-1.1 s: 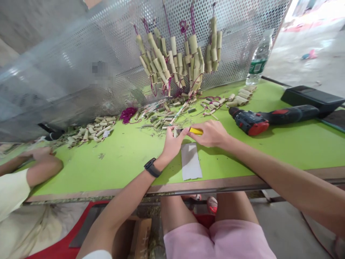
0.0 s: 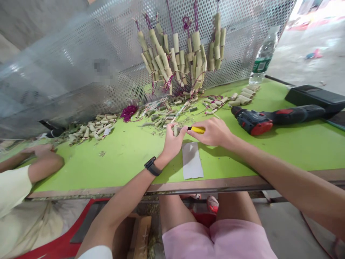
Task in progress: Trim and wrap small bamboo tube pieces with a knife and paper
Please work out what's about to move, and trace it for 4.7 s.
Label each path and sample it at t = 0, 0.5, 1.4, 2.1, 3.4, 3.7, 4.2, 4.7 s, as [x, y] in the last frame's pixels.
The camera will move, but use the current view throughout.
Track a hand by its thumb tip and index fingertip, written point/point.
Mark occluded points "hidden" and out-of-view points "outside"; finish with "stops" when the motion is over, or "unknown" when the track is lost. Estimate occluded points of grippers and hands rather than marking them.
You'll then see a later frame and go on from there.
yellow and black utility knife: [198, 130] [209, 114] [197, 132] [204, 128] [199, 130] [199, 130] stops
small bamboo tube: [176, 130] [184, 135] [176, 133] [184, 131] [181, 133] stops
left hand: [188, 125]/[178, 127] [203, 135]/[187, 131] [178, 116]/[177, 126] [184, 129]/[181, 126] [180, 130]/[181, 127] stops
right hand: [188, 130]/[197, 135] [198, 111]/[203, 116] [189, 131]/[197, 139] [194, 132]/[199, 131] [189, 131]/[185, 129] [189, 132]/[186, 130] [189, 132]/[186, 130] [189, 135]/[185, 133]

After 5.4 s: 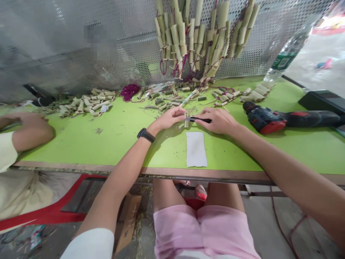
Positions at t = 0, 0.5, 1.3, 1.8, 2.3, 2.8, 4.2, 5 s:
right hand: [195, 120]/[191, 118] [195, 122]/[191, 119] [196, 121]/[192, 118] [196, 129]/[193, 127] [197, 127]/[193, 124] [197, 123]/[193, 120] [198, 123]/[194, 121] [197, 127]/[194, 124]

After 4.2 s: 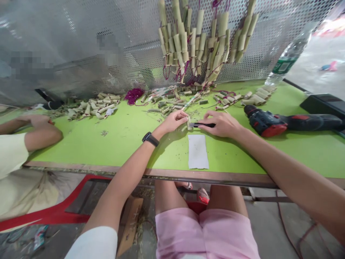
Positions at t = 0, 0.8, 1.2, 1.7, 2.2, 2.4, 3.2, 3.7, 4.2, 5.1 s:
yellow and black utility knife: [210, 125] [210, 129] [210, 126] [210, 125] [210, 126] [210, 126] [216, 119] [245, 118] stops
left hand: [188, 119]/[187, 119] [188, 119]/[186, 119] [189, 119]/[186, 119] [191, 119]/[186, 119] [193, 119]/[186, 119] [193, 119]/[187, 119] [192, 124]/[188, 118] [198, 124]/[193, 120] [202, 129]/[195, 125] [201, 121]/[194, 119]
right hand: [199, 126]/[196, 124] [198, 129]/[196, 127] [198, 127]/[195, 124] [198, 127]/[194, 124] [199, 127]/[196, 126] [199, 127]/[196, 127] [205, 120]/[204, 119] [202, 120]/[198, 117] [196, 127]/[192, 126] [203, 119]/[198, 123]

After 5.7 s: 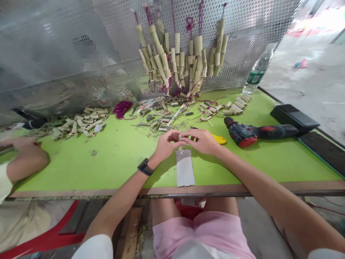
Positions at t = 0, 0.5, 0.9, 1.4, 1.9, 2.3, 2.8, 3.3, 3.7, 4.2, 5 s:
small bamboo tube: [180, 142] [182, 140] [183, 137] [178, 138] [180, 134] [180, 135] [178, 132] [179, 135] stops
left hand: [188, 143]/[182, 136] [188, 144]/[184, 139] [187, 142]/[183, 137] [183, 138]/[182, 136] [183, 136]/[179, 133] [182, 136]/[181, 133] [177, 132]/[177, 130] [180, 134]/[179, 132] [183, 137]/[181, 134] [182, 135]/[178, 133] [176, 134]/[179, 133]
right hand: [182, 138]/[178, 136] [185, 141]/[183, 141] [187, 135]/[187, 137] [184, 141]/[181, 134] [187, 136]/[183, 131] [186, 135]/[185, 136] [188, 133]/[189, 137] [184, 137]/[180, 136] [182, 137]/[183, 140] [182, 140]/[181, 135] [181, 138]/[182, 137]

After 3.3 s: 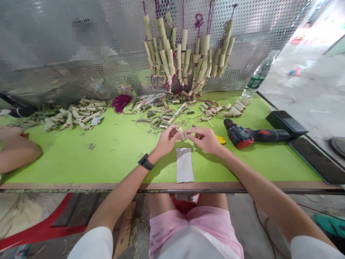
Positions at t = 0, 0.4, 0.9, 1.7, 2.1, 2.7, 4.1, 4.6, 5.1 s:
small bamboo tube: [181, 133] [182, 133] [183, 133] [183, 133] [183, 132] [187, 137] [190, 142] [188, 147] [191, 141]
white-backed sheet of sandpaper: [184, 165] [184, 165] [184, 165] [184, 165] [184, 165] [184, 165] [183, 146] stops
left hand: [183, 132]/[181, 131] [186, 135]/[182, 132] [184, 134]/[180, 131] [178, 132]/[180, 131] [178, 130]/[179, 131] [184, 158]/[179, 137] stops
right hand: [186, 136]/[182, 134] [184, 136]/[185, 138] [184, 138]/[183, 133] [183, 137]/[183, 135] [184, 133]/[184, 134] [188, 139]/[186, 136] [183, 146]/[181, 138] stops

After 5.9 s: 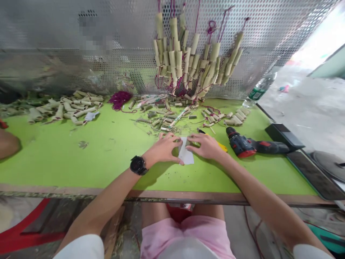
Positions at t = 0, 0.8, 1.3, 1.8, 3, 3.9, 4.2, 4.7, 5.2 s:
small bamboo tube: [195, 144] [191, 152] [187, 156] [191, 157] [197, 144] [188, 141] [193, 143] [192, 138] [193, 137]
white-backed sheet of sandpaper: [186, 151] [184, 153] [185, 151] [185, 152] [186, 156] [177, 139] [181, 143] [183, 153] [183, 151]
left hand: [184, 166]/[183, 147] [184, 166]/[183, 146] [184, 168]/[183, 146] [184, 167]/[183, 148] [183, 170]/[183, 148] [185, 142]/[184, 141] [185, 147]/[185, 143] [182, 150]/[182, 145] [177, 146]/[183, 144]
right hand: [185, 151]/[183, 146] [183, 153]/[182, 147] [182, 156]/[180, 151] [184, 156]/[182, 151] [188, 144]/[188, 138] [187, 139]/[187, 136] [193, 133]/[193, 138] [193, 135]/[194, 135] [194, 137]/[192, 134]

